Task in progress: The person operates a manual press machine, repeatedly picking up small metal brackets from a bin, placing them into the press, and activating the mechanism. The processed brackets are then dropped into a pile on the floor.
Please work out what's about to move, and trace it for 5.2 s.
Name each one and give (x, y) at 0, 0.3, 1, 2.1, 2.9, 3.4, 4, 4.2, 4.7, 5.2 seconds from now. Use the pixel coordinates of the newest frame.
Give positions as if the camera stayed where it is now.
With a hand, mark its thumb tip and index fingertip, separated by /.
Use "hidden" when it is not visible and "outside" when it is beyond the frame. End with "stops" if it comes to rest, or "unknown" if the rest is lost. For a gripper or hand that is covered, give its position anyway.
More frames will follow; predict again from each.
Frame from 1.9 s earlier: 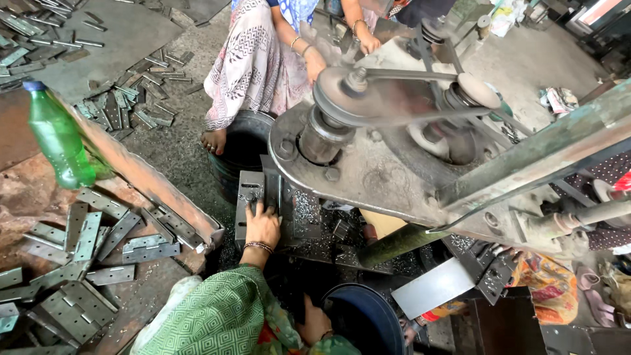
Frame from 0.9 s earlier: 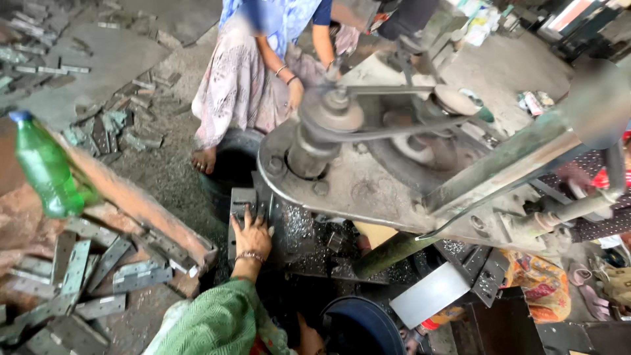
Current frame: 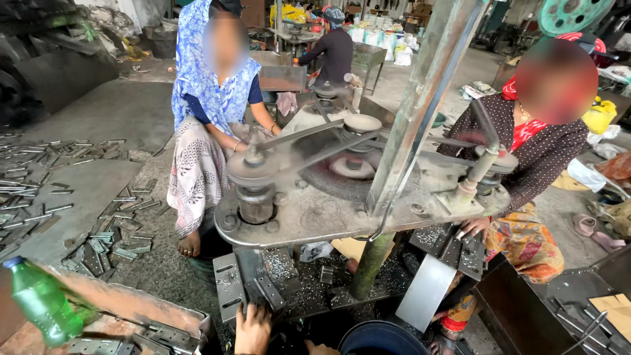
steel hinge: (264, 293) (281, 297) (263, 276) (265, 267) (265, 257) (262, 242) (258, 246) stops
dark cloth-wrapped press lever: hidden hidden hidden outside (318, 352) outside (325, 346) (327, 344) (331, 344) (315, 343)
left hand: (267, 319)/(267, 305) (263, 296)/(258, 290) (271, 310)/(262, 290) (272, 288)/(261, 283) (275, 284)/(265, 280) (272, 271)/(262, 267) outside outside outside outside
right hand: outside/(308, 344) (303, 325)/(309, 301) (284, 310)/(271, 291) outside/(316, 339) outside/(323, 335) outside/(326, 339) outside/(326, 329) outside/(327, 324) outside/(327, 323) outside/(322, 328)

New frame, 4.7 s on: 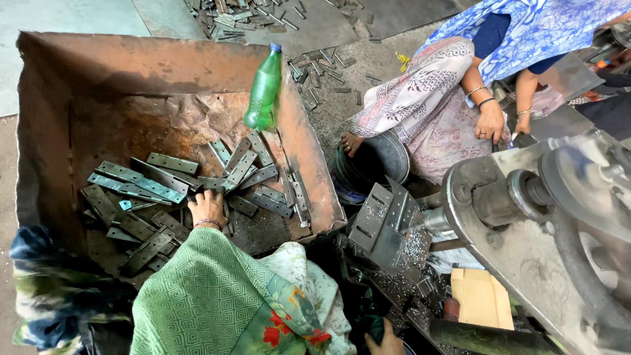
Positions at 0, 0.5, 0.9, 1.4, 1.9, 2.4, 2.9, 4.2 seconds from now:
steel hinge: (401, 209) (401, 209) (401, 209) (401, 209) (401, 209) (413, 191) hidden hidden
steel hinge: (207, 205) (211, 216) (441, 274) (414, 244) (418, 240) (420, 232) (422, 224) (432, 217)
dark cloth-wrapped press lever: (374, 325) (366, 313) (368, 314) (370, 313) (355, 325) (361, 324) (365, 320) (364, 320)
left hand: (220, 215)/(218, 196) (229, 216)/(233, 213) (374, 263)/(385, 254) (375, 260)/(376, 246) (377, 256)/(373, 250) (391, 249)/(381, 238) stops
right hand: (361, 332)/(384, 309) (361, 327)/(380, 308) (361, 329)/(381, 309) (365, 329)/(385, 309) (348, 336)/(371, 314) (354, 338)/(377, 317) (360, 338)/(379, 317) (359, 334)/(377, 316)

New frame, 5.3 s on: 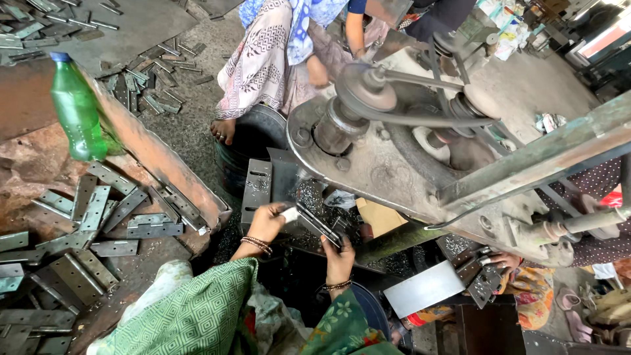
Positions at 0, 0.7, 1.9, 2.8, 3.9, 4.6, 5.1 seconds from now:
steel hinge: (317, 225) (283, 205) (282, 187) (286, 173) stops
steel hinge: (71, 282) (71, 282) (71, 282) (71, 282) (57, 277) (53, 276) (230, 196)
dark cloth-wrapped press lever: hidden (296, 279) (293, 291) (292, 303) (307, 289) (300, 291) (294, 286)
left hand: (282, 218)/(286, 203) (281, 234)/(277, 223) (278, 217)/(273, 216) (279, 211)/(274, 206) (102, 269)/(92, 266) (82, 281)/(53, 272) (233, 207)/(227, 181)
right hand: (323, 238)/(329, 232) (291, 289)/(302, 261) (294, 310)/(305, 279) (286, 312)/(299, 284) (301, 298)/(308, 267) (297, 304)/(307, 273) (291, 299)/(303, 272)

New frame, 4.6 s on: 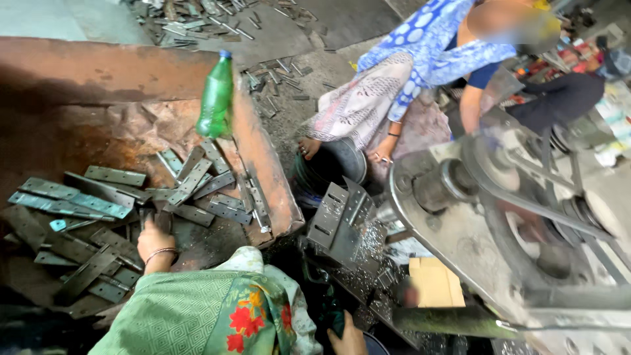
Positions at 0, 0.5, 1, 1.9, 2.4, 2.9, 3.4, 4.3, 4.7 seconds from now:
steel hinge: (359, 204) (359, 204) (359, 204) (359, 204) (367, 187) hidden hidden hidden hidden
steel hinge: (154, 217) (327, 209) (357, 237) (362, 229) (363, 220) (363, 219) (364, 213) (370, 203) (372, 206)
dark cloth-wrapped press lever: (334, 320) (333, 313) (333, 308) (329, 319) (326, 325) (329, 318) (330, 317) (325, 327) (325, 325)
left hand: (165, 229)/(149, 213) (313, 217)/(316, 192) (335, 272)/(339, 261) (347, 256)/(339, 244) (352, 244)/(341, 230) (346, 248)/(339, 242) (349, 238)/(342, 230) (352, 233)/(345, 224) (353, 234)/(350, 216)

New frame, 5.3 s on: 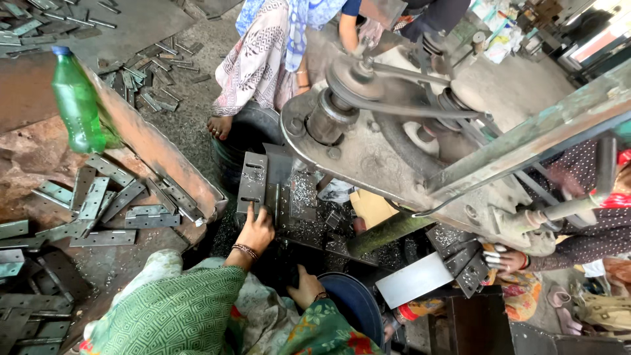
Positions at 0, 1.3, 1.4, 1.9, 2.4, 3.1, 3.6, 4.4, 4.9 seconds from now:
steel hinge: (276, 201) (282, 206) (281, 205) (283, 198) (281, 192) (280, 184) (279, 177) (280, 166) (278, 166)
dark cloth-wrapped press lever: (289, 276) hidden hidden (293, 276) (295, 273) (291, 286) (290, 280) (285, 292) (300, 278)
left hand: (269, 232)/(268, 223) (280, 231)/(277, 216) (276, 242)/(274, 221) (276, 220)/(272, 214) (274, 215)/(272, 212) (276, 208)/(272, 201) (279, 200)/(273, 198) (279, 200)/(271, 192) (238, 186)/(232, 170)
right hand: (289, 288)/(301, 263) (291, 238)/(285, 216) (285, 232)/(281, 213) (291, 288)/(302, 256) (293, 285)/(305, 263) (286, 295)/(301, 271) (290, 293)/(301, 269) (284, 302)/(295, 271) (294, 289)/(305, 265)

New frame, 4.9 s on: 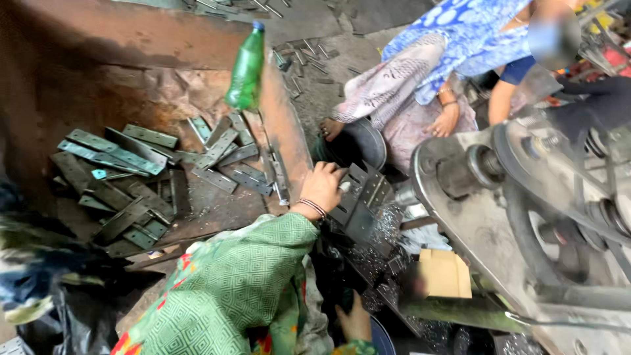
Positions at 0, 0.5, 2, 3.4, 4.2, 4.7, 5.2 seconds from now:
steel hinge: (180, 192) (184, 183) (232, 192) (374, 208) (381, 199) (383, 199) (391, 195)
dark cloth-wrapped press lever: (345, 299) (355, 296) (340, 290) (328, 294) (339, 293) (332, 299) (330, 306)
left hand: (343, 189)/(344, 172) (197, 207)/(189, 193) (233, 207)/(226, 176) (355, 234)/(358, 214) (358, 218)/(355, 213) (363, 226)/(362, 211) (370, 218)/(366, 203)
right hand: (336, 307)/(355, 290) (345, 302)/(365, 282) (331, 300)/(352, 280) (321, 309)/(345, 290) (333, 309)/(352, 292) (328, 307)/(349, 288) (317, 305)/(342, 286)

